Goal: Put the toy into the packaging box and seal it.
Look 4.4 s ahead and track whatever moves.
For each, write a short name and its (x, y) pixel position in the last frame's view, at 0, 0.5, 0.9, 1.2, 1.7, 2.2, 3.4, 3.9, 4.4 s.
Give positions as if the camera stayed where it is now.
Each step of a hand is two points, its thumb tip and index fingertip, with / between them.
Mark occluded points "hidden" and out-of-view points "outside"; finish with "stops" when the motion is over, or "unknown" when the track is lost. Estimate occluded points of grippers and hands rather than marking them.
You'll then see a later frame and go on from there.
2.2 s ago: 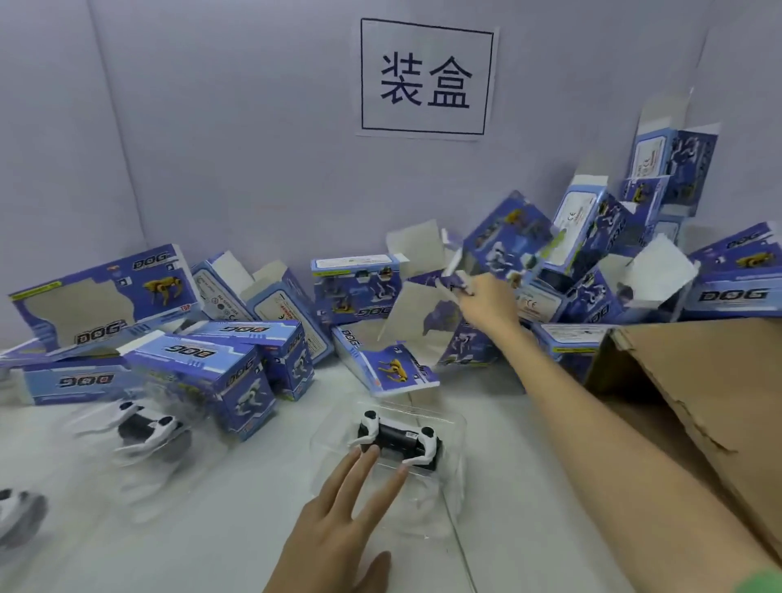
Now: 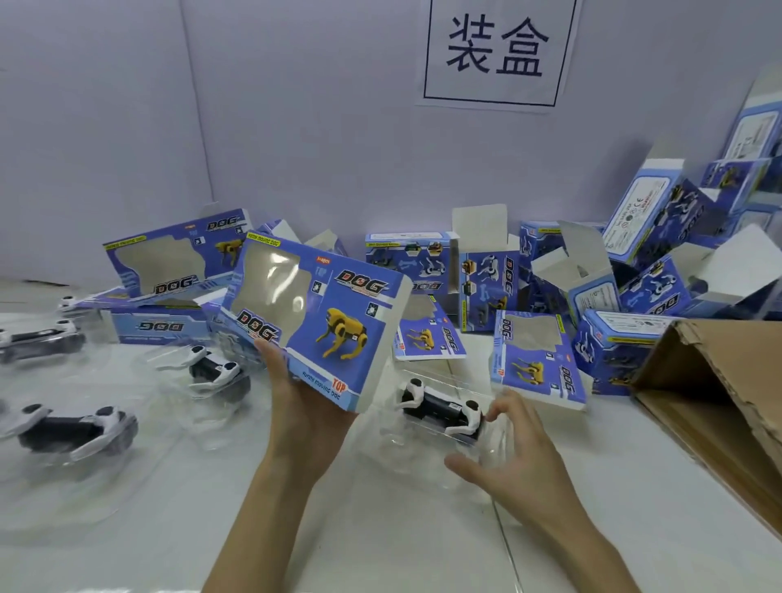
blue DOG toy box: (315, 315) (315, 320) (353, 327) (351, 324) (340, 322) (326, 317) (316, 326) (345, 330) (369, 337)
robot dog toy in clear tray: (440, 418) (484, 389) (455, 423) (463, 410) (461, 406) (467, 398) (477, 467) stops
left hand: (269, 342)/(339, 326) (285, 337)/(343, 324) (305, 337)/(373, 341) (312, 336)/(361, 334) (297, 330)/(351, 328) (295, 332)/(345, 324) (306, 376)/(340, 384) unknown
right hand: (447, 466)/(482, 417) (484, 456)/(537, 411) (462, 478)/(506, 419) (457, 470)/(513, 417) (461, 463)/(516, 415) (463, 457)/(518, 410) (479, 504)/(525, 416) (399, 317)/(406, 298) (453, 276)/(455, 269)

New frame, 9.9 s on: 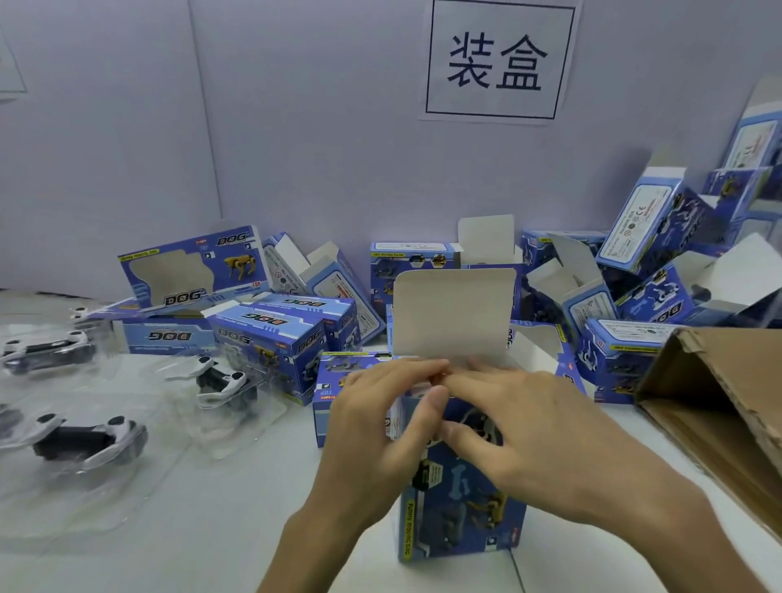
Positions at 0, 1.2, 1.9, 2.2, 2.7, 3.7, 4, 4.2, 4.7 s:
blue DOG toy box: (462, 471) (475, 461) (472, 456) (471, 457) (471, 453) (465, 453) stops
left hand: (439, 382)/(448, 358) (564, 439)/(513, 366) (538, 434)/(516, 368) (519, 488)/(492, 412) (506, 446)/(490, 379) (485, 493)/(499, 485) (479, 469)/(493, 440) (487, 455)/(497, 432) (514, 455)/(517, 408)
right hand: (435, 417)/(414, 378) (510, 374)/(504, 324) (457, 230)/(434, 249) (445, 316)/(420, 309) (467, 370)/(424, 350) (484, 389)/(416, 386) (497, 384)/(484, 372) (533, 386)/(510, 378) (516, 396)/(505, 383)

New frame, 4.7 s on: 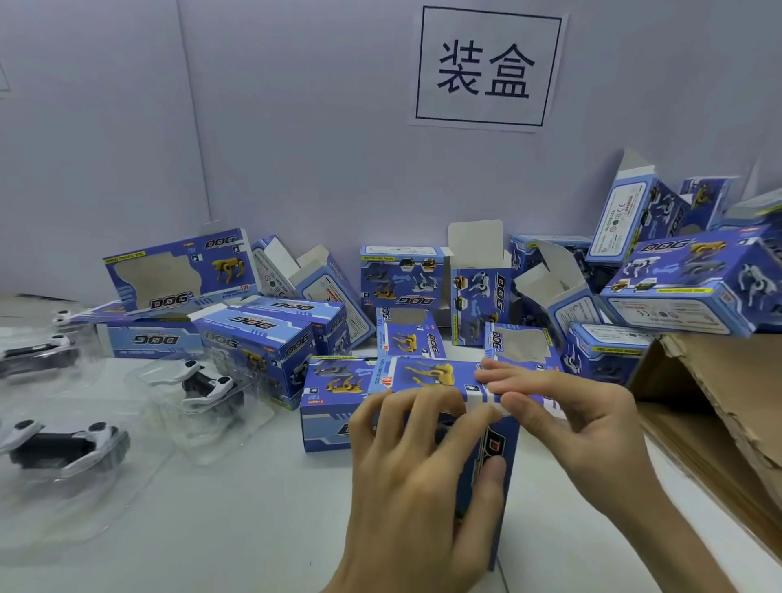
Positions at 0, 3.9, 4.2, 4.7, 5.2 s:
blue DOG toy box: (690, 284) (666, 205) outside (556, 178) (479, 240)
left hand: (498, 460)/(501, 413) (479, 525)/(464, 474) (471, 507)/(465, 478) (479, 530)/(461, 473) (481, 548)/(465, 449)
right hand: (500, 401)/(490, 388) (655, 264)/(712, 260) (725, 249)/outside (562, 232)/(610, 221) (479, 280)/(513, 254)

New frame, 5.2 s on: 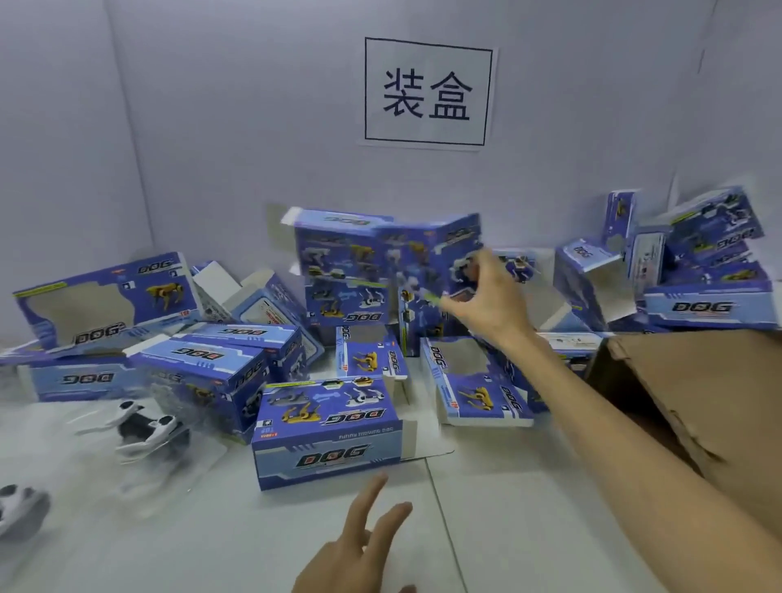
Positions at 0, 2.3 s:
blue DOG toy box: (430, 257) (313, 432)
left hand: (445, 578)/(425, 474) (266, 507)/(236, 503)
right hand: (433, 296)/(465, 269) (368, 460)/(372, 435)

